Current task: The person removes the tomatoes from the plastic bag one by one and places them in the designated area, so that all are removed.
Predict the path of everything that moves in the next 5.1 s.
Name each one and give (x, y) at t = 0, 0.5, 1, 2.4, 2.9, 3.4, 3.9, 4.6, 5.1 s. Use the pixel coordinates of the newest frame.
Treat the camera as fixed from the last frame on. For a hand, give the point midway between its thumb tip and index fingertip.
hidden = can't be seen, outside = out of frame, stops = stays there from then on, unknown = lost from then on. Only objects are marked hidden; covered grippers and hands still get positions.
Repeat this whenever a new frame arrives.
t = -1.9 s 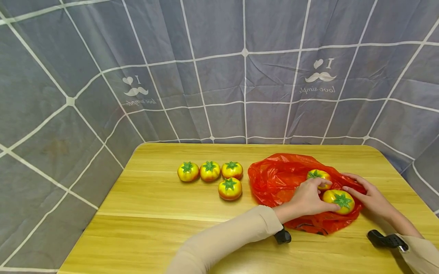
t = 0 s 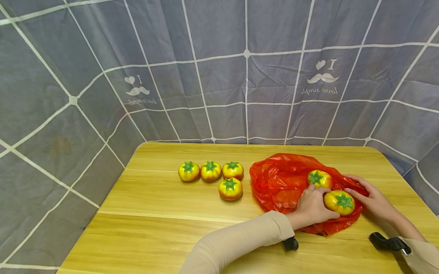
yellow-red tomato with green stem: (340, 202) (341, 203) (341, 203) (340, 196) (336, 198) (332, 196) (320, 192) (292, 185) (278, 179)
left hand: (335, 204) (337, 205) (337, 204) (337, 197) (334, 198) (329, 196) (316, 193) (289, 186) (274, 180)

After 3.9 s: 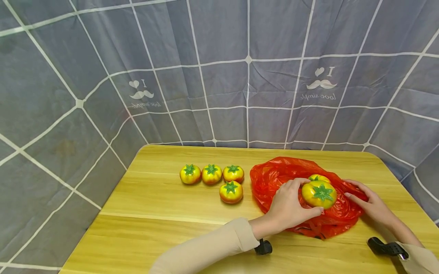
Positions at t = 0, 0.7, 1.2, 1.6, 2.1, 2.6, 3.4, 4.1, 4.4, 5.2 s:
yellow-red tomato with green stem: (319, 194) (291, 187) (278, 182) (272, 179) (255, 178) (239, 176) (219, 174) (208, 181) (207, 186) (207, 190)
left hand: (315, 195) (288, 189) (274, 183) (267, 180) (251, 180) (235, 178) (215, 176) (203, 182) (203, 187) (202, 191)

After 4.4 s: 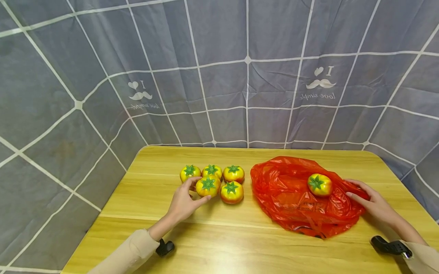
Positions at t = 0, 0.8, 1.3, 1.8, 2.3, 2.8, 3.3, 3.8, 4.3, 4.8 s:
left hand: (203, 188) (203, 191) (203, 194) (202, 193) (202, 193) (199, 190) (207, 191) (218, 193) (235, 191) (251, 185)

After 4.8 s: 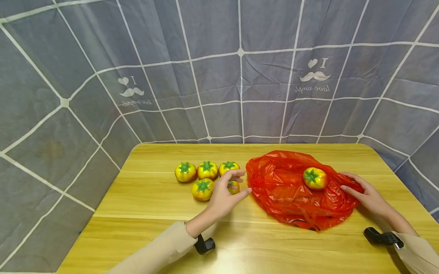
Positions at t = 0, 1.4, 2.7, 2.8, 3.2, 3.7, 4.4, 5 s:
left hand: (246, 181) (283, 166) (306, 166) (306, 168) (310, 171) (313, 175) (313, 178) (313, 182)

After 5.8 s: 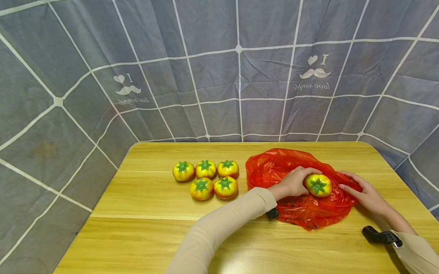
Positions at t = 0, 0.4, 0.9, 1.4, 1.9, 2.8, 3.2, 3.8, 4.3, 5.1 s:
yellow-red tomato with green stem: (318, 185) (318, 186) (318, 184) (316, 184) (315, 179) (302, 173) (291, 174) (265, 181) (244, 186) (207, 195)
left hand: (313, 184) (313, 185) (314, 184) (313, 184) (312, 179) (298, 173) (287, 175) (262, 181) (241, 187) (204, 197)

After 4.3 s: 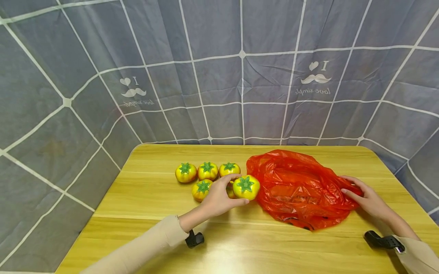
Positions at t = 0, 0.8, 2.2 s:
yellow-red tomato with green stem: (246, 187) (210, 196) (176, 195)
left hand: (243, 188) (206, 197) (172, 196)

